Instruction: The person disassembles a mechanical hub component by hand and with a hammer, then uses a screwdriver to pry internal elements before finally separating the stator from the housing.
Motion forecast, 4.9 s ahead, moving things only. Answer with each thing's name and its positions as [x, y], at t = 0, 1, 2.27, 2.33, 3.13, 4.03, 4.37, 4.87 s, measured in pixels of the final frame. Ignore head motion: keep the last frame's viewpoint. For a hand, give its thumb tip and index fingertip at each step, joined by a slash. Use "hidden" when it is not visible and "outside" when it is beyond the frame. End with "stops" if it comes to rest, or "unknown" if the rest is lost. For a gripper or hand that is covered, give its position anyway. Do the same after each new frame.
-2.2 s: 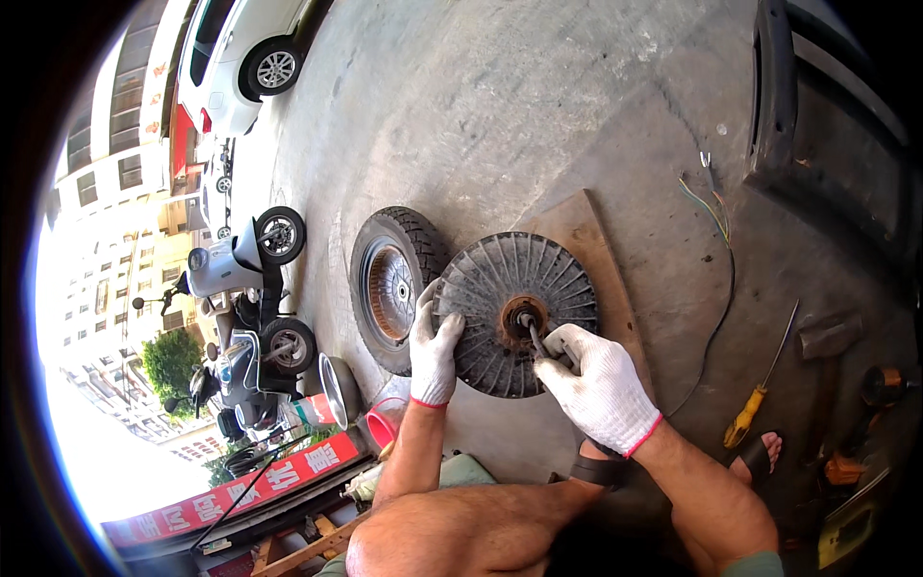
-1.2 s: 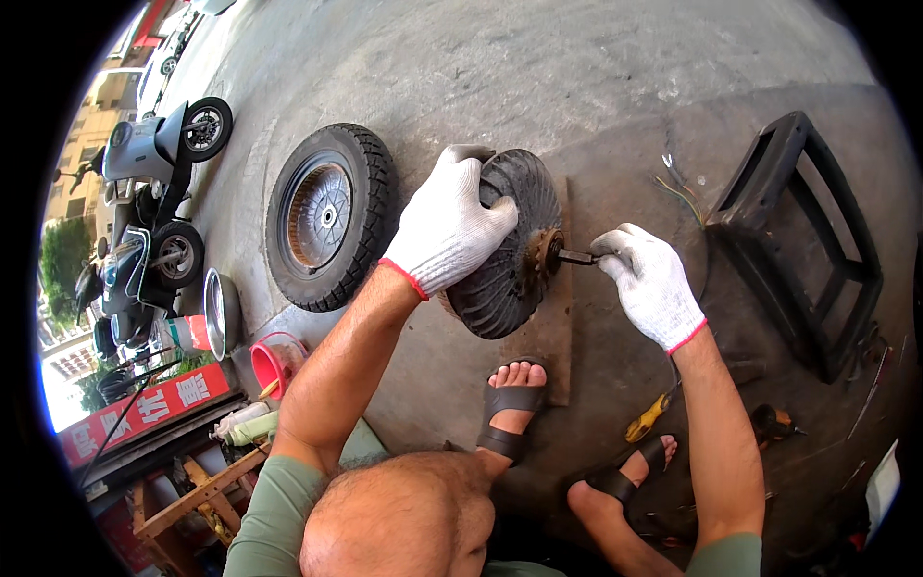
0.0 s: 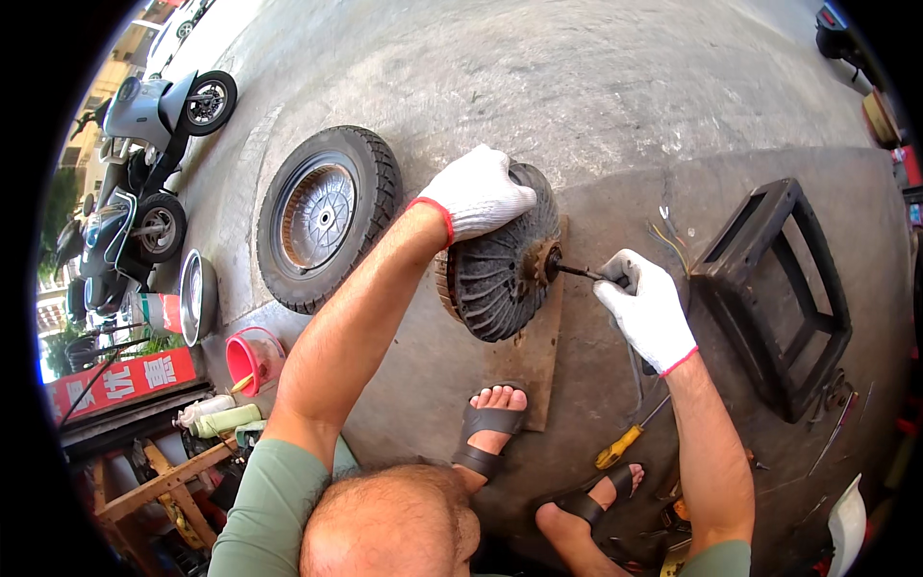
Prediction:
round ribbed metal motor cover: [506, 257] [513, 269] [516, 273] [516, 273] [513, 281] [542, 306] [545, 313] [536, 288]
motor stator with axle: [444, 281] [455, 290] [455, 297] [455, 295] [463, 312] [482, 322] [493, 332] [473, 314]
black motor cable with colored wire ends: [637, 382] [633, 403] [644, 413] [647, 414] [590, 424] stops
left hand: [523, 194]/[500, 185] [539, 198]/[514, 192] [547, 205]/[519, 193] [546, 205]/[519, 193] [545, 214]/[524, 200] [573, 233]/[566, 239] [583, 226]/[570, 233] [547, 237]/[565, 219]
right hand: [601, 284]/[607, 285] [611, 289]/[620, 286] [601, 291]/[607, 294] [601, 291]/[606, 294] [653, 341]/[666, 315] [556, 306]/[578, 278] [561, 305]/[585, 279] [573, 333]/[592, 283]

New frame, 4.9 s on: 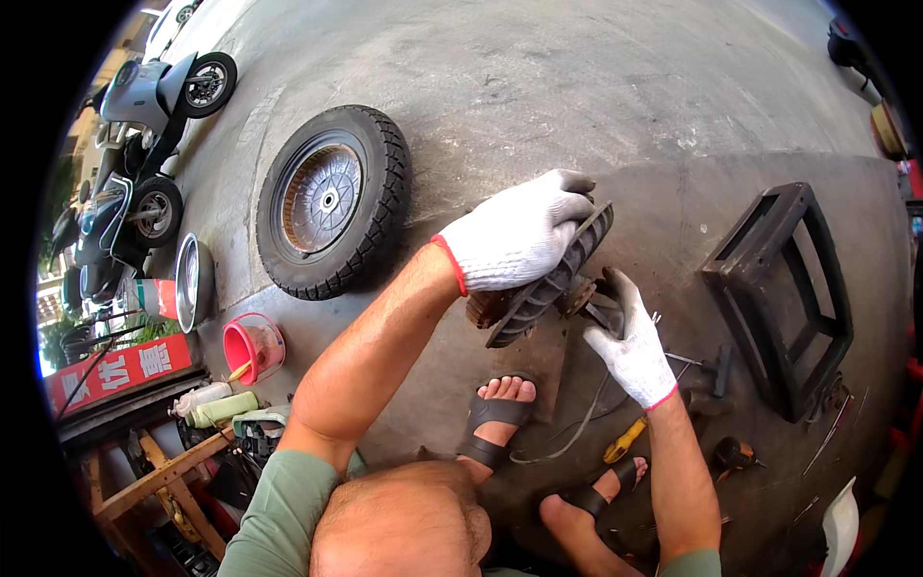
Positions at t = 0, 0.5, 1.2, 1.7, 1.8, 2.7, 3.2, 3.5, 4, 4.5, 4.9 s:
round ribbed metal motor cover: [554, 278] [556, 275] [562, 275] [564, 285] [569, 292] [578, 312] [579, 311] [580, 316] [575, 331] [564, 342] [538, 337]
motor stator with axle: [490, 304] [492, 300] [499, 301] [497, 307] [504, 318] [555, 284] [555, 284] [560, 289] [530, 288] [520, 301] [487, 301]
black motor cable with colored wire ends: [584, 421] [656, 441] [547, 439] [547, 439] [547, 439] [547, 439] [547, 439] [547, 439] [547, 439] [547, 439] [598, 455]
left hand: [571, 227]/[588, 210] [575, 224]/[589, 205] [583, 215]/[592, 200] [590, 231]/[593, 217] [587, 235]/[591, 220] [522, 221]/[541, 198] [511, 193]/[533, 212] [519, 190]/[516, 221] [476, 184]/[466, 223] [462, 201]/[450, 243] [440, 209]/[424, 252]
right hand: [589, 325]/[608, 275] [605, 332]/[604, 310] [576, 309]/[605, 273] [565, 305]/[592, 279] [565, 307]/[593, 279] [559, 329]/[592, 300] [560, 333]/[592, 297] [556, 338]/[590, 293] [548, 363]/[587, 304] [559, 379]/[584, 320] [573, 377]/[569, 362]

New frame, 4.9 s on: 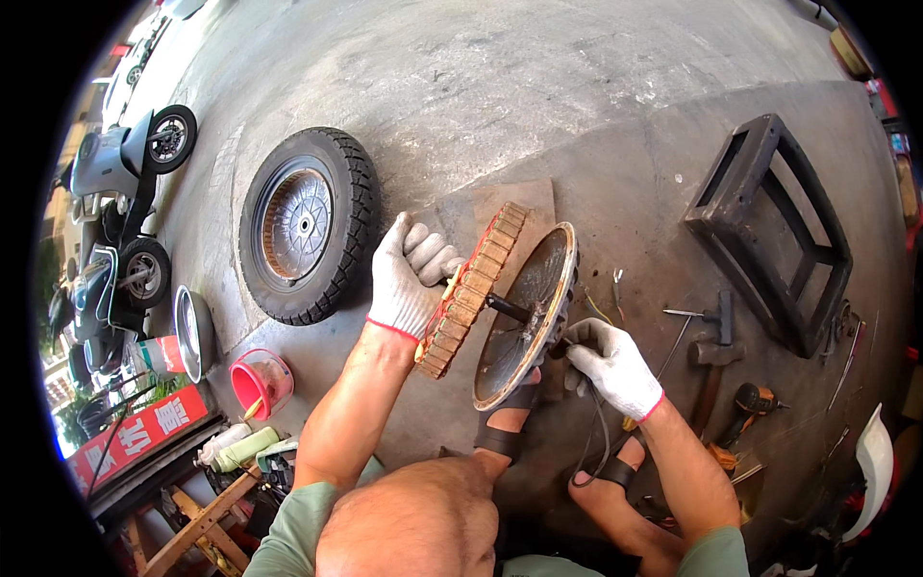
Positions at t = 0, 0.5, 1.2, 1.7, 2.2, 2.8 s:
round ribbed metal motor cover: [529, 317] [528, 317] [533, 333] [533, 338] [533, 338] [523, 326]
motor stator with axle: [470, 291] [463, 292] [474, 304] stops
black motor cable with colored wire ends: [604, 426] [649, 441] [632, 435] stops
left hand: [407, 211]/[399, 256] [404, 213]/[396, 257] [420, 222]/[407, 266] [423, 228]/[408, 271] stops
right hand: [572, 351]/[566, 336] [577, 345]/[576, 339] [542, 377]/[561, 312] [539, 374]/[565, 327] [537, 377]/[559, 324] [525, 371]/[554, 310]

